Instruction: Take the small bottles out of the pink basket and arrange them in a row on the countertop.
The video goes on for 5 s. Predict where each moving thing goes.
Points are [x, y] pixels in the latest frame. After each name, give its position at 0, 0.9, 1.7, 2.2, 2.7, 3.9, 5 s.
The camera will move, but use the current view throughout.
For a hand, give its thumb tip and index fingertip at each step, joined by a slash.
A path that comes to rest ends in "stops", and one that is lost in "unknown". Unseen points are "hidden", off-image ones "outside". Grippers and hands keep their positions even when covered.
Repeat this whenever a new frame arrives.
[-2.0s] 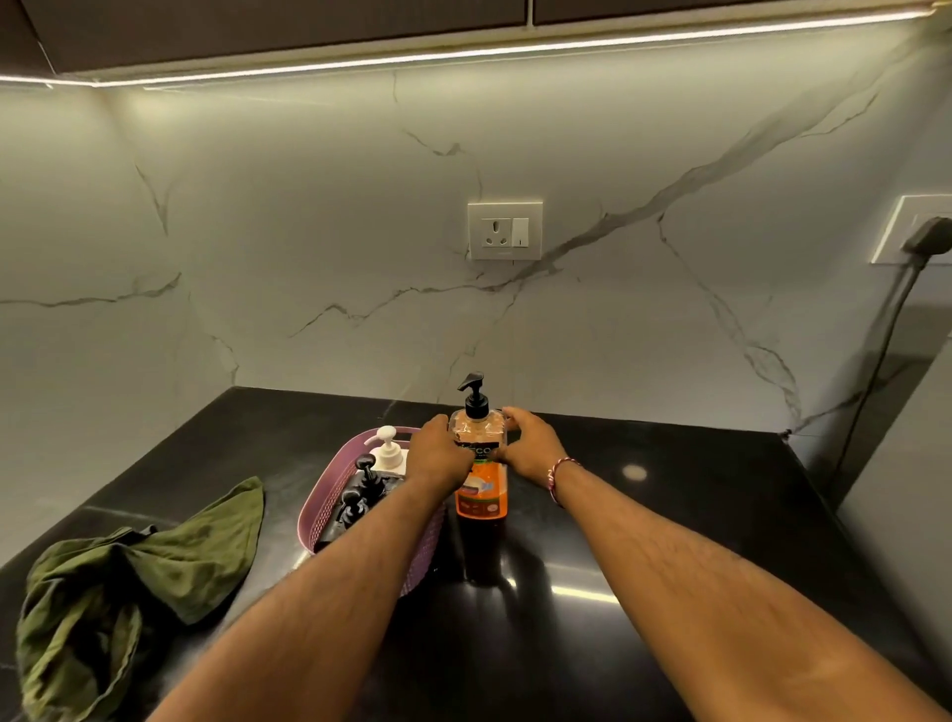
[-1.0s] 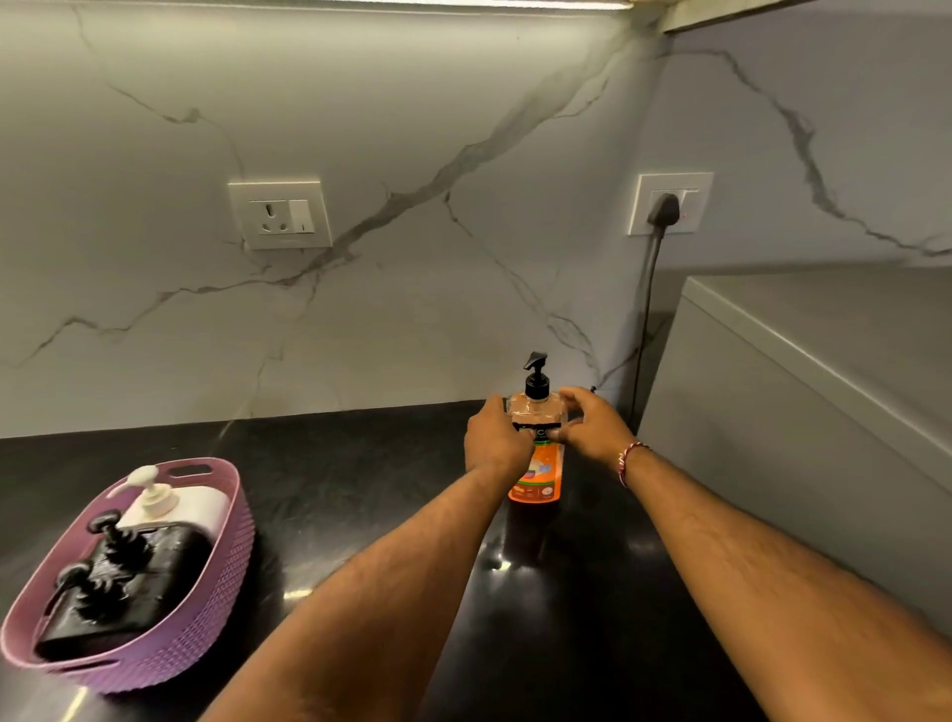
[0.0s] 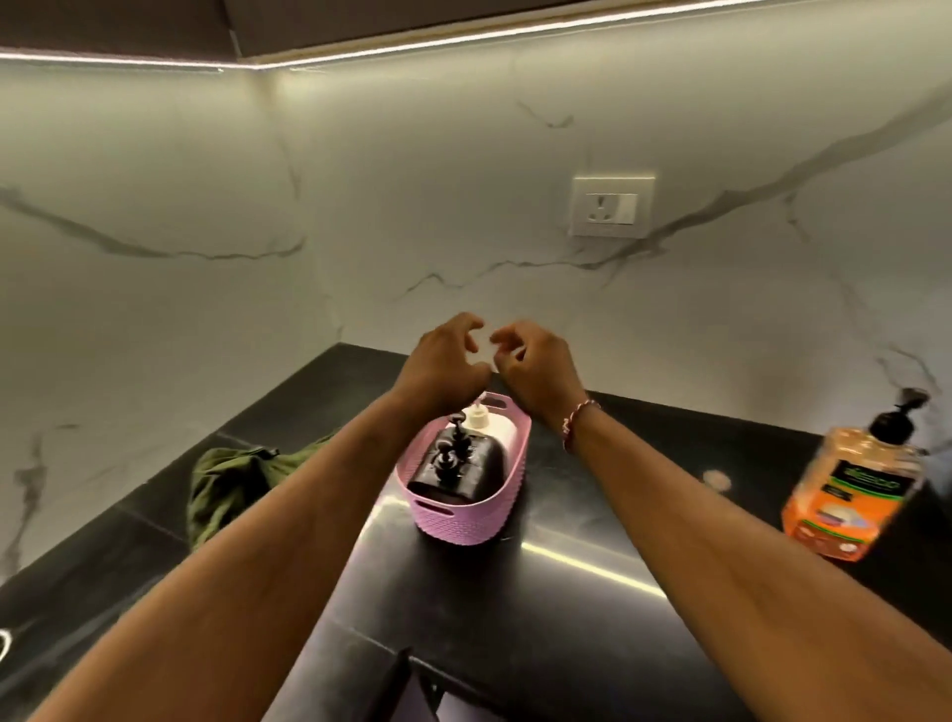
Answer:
small black dispenser bottle: [446, 482] [448, 480] [565, 453] [586, 515] [579, 508] stops
small black dispenser bottle: [470, 459] [470, 459] [470, 459] [470, 459] [470, 459] [466, 437] [677, 542]
small black pump head: [458, 438] [458, 438] [458, 438] [458, 438] [458, 438] [473, 388] [684, 500]
small black pump head: [445, 462] [445, 455] [565, 394] [590, 469] stops
left hand: [473, 372]/[469, 338] [428, 487]/[441, 459] [548, 434]/[549, 396] [572, 507]/[578, 470] [547, 406]/[546, 346] [450, 433]/[461, 401] [659, 537]/[658, 486]
right hand: [496, 362]/[489, 351] [456, 489]/[471, 474] [589, 437]/[591, 410] [611, 510]/[612, 482] [551, 361]/[563, 327] [493, 427]/[491, 398] [708, 543]/[707, 494]

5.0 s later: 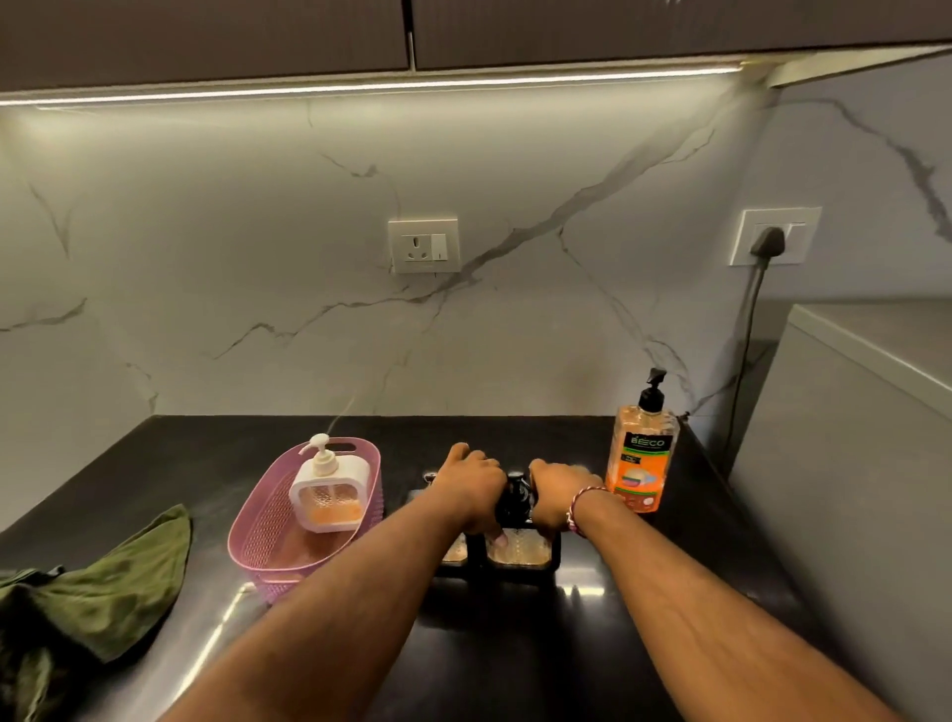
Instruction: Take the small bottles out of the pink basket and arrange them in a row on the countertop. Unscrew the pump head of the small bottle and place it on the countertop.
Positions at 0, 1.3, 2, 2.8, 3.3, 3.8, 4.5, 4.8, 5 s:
small white dispenser bottle: [330, 496] [321, 485] [327, 425] [616, 481] [624, 532] [625, 533] [621, 536] stops
white pump head: [321, 453] [318, 448] [325, 380] [618, 424] [621, 481] stops
left hand: [504, 536]/[498, 489] [312, 502]/[313, 472] [324, 423]/[329, 394] [591, 467]/[593, 436] [598, 521]/[596, 488] [617, 519]/[610, 502] stops
right hand: [541, 529]/[536, 486] [340, 477]/[342, 439] [359, 411]/[360, 385] [644, 474]/[633, 447] [637, 528]/[625, 492] [603, 494]/[611, 468] [614, 504]/[637, 451] [605, 495]/[633, 452] [609, 495]/[634, 446]

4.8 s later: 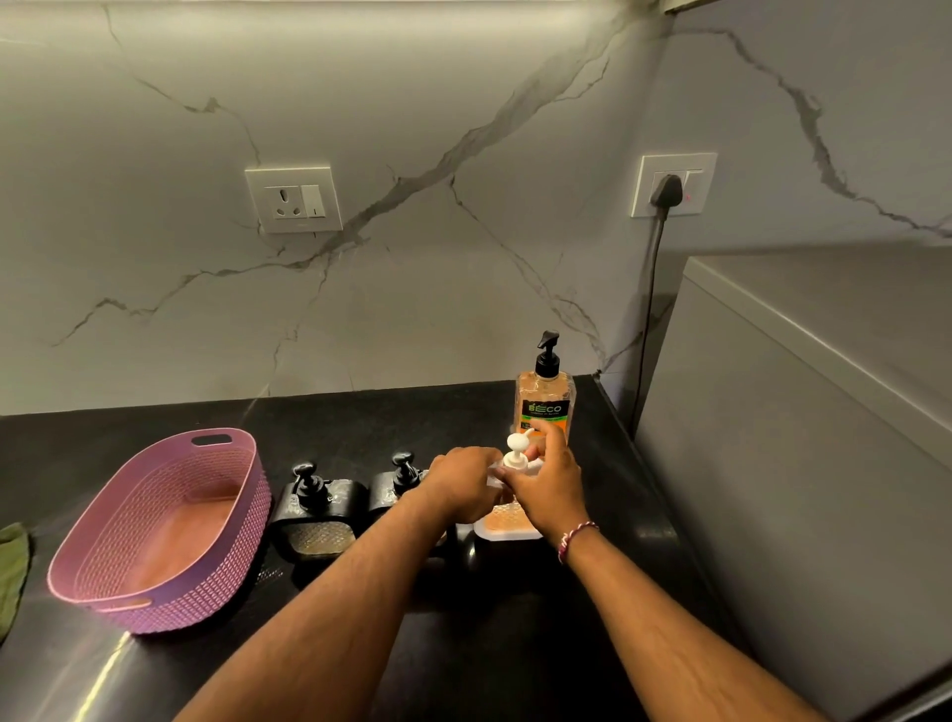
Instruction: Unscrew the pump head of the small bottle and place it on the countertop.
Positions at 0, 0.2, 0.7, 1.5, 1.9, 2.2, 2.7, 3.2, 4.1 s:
small black dispenser bottle: [394, 496] [394, 496] [394, 496] [394, 496] [394, 496] [394, 496] [394, 496] [394, 496] [394, 520]
white pump head: [516, 451] [512, 449] [514, 450] [522, 437] [550, 384] [535, 519] [520, 586] [515, 569] [515, 569]
left hand: [512, 492]/[507, 470] [514, 493]/[507, 470] [513, 496]/[506, 471] [511, 498]/[502, 467] [516, 497]/[501, 455] [503, 493]/[497, 425] [493, 526]/[501, 494] [381, 497]/[373, 455] [396, 505]/[396, 488]
right hand: [498, 470]/[526, 422] [502, 469]/[527, 415] [501, 471]/[527, 421] [513, 452]/[544, 397] [541, 385]/[577, 334] [525, 525]/[547, 462] [509, 582]/[538, 538] [384, 493]/[412, 471] [392, 481]/[403, 460]

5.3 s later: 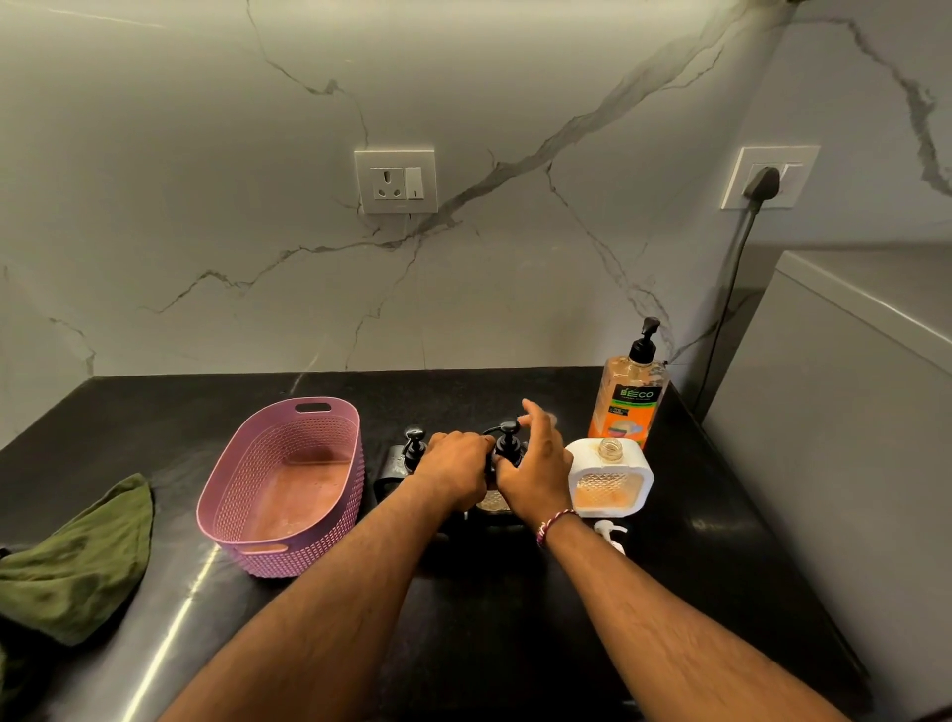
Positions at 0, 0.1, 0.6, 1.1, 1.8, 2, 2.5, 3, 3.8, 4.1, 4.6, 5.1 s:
small black dispenser bottle: [391, 473] [391, 473] [391, 473] [391, 473] [391, 473] [391, 473] [417, 491] [419, 491] [417, 494] stops
small black dispenser bottle: [492, 491] [492, 491] [510, 484] [517, 476] stops
small black pump head: [507, 442] [508, 441] [540, 372] [534, 521] [524, 598] stops
left hand: [489, 470]/[494, 461] [491, 471]/[494, 462] [506, 474]/[495, 421] [499, 465]/[498, 435] [402, 484]/[409, 483] [374, 473]/[373, 452] [403, 479]/[406, 447] stops
right hand: [499, 459]/[525, 403] [494, 457]/[522, 404] [526, 379]/[561, 335] [515, 503]/[542, 464] [475, 507]/[507, 480] [414, 474]/[447, 451] [396, 457]/[419, 449] [402, 459]/[416, 448] [404, 457]/[412, 454] [398, 464]/[411, 436] [401, 456]/[422, 395] [403, 465]/[418, 401]

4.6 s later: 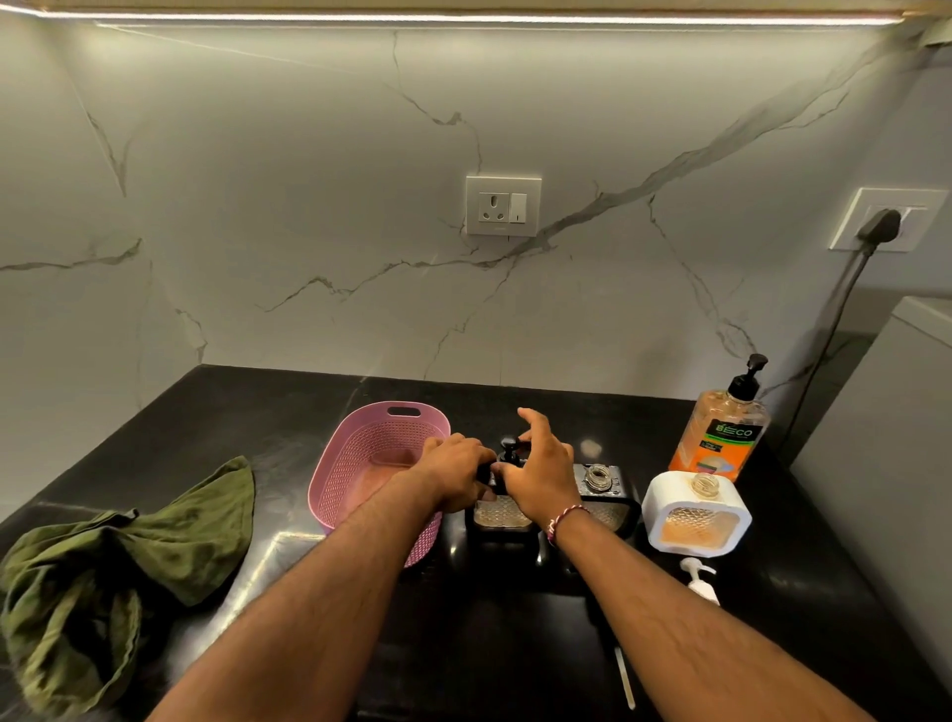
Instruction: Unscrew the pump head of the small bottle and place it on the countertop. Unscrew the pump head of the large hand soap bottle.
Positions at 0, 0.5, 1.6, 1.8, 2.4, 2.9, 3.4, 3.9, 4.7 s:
small black dispenser bottle: [500, 508] [501, 509] [519, 495] stops
small black pump head: [510, 454] [509, 456] [509, 545] [503, 582] [515, 582] stops
black pump head with long tube: [747, 378] [747, 378] [747, 378] [747, 378] [747, 378] [747, 378] [742, 377] [733, 371] [722, 368]
left hand: [494, 489]/[496, 464] [495, 488]/[497, 461] [477, 489]/[492, 440] [472, 503]/[486, 462] [544, 495]/[556, 462] [738, 423]/[715, 384] [754, 398]/[742, 383] [749, 386]/[736, 378] [760, 385]/[719, 358]
right hand: [495, 468]/[519, 410] [496, 476]/[513, 416] [502, 534]/[531, 492] [485, 579]/[523, 535] [561, 518]/[573, 537] [775, 401]/[793, 389] [736, 424]/[743, 387] [722, 427]/[739, 399] [703, 431]/[725, 408]

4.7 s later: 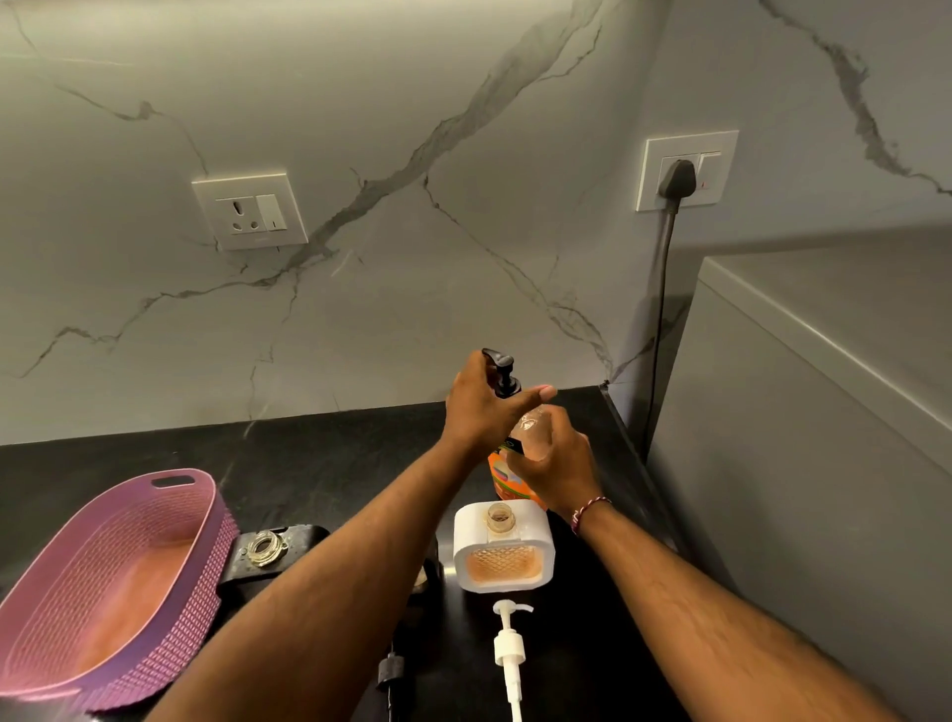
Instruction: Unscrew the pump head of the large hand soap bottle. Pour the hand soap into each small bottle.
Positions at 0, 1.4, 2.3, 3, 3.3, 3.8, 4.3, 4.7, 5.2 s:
large orange hand soap bottle: [521, 453] [577, 451] [712, 521] [716, 536] [705, 545] [691, 546] [587, 495] [605, 514] [609, 507]
black pump head with long tube: [503, 375] [352, 258] [523, 431] [607, 611] [607, 629] [562, 594] stops
left hand: [545, 389]/[509, 361] [387, 264]/[388, 252] [552, 410]/[539, 441] [632, 544]/[610, 545] [629, 564]/[604, 555] [619, 523]/[580, 512] [487, 494]/[487, 447] [489, 550]/[487, 503] [489, 547]/[487, 500]
right hand: [504, 448]/[532, 414] [570, 481]/[578, 424] [684, 495]/[738, 459] [688, 517]/[737, 476] [676, 526]/[719, 486] [658, 533]/[690, 492] [584, 518]/[588, 463] [571, 528]/[562, 470] [570, 529]/[553, 465]

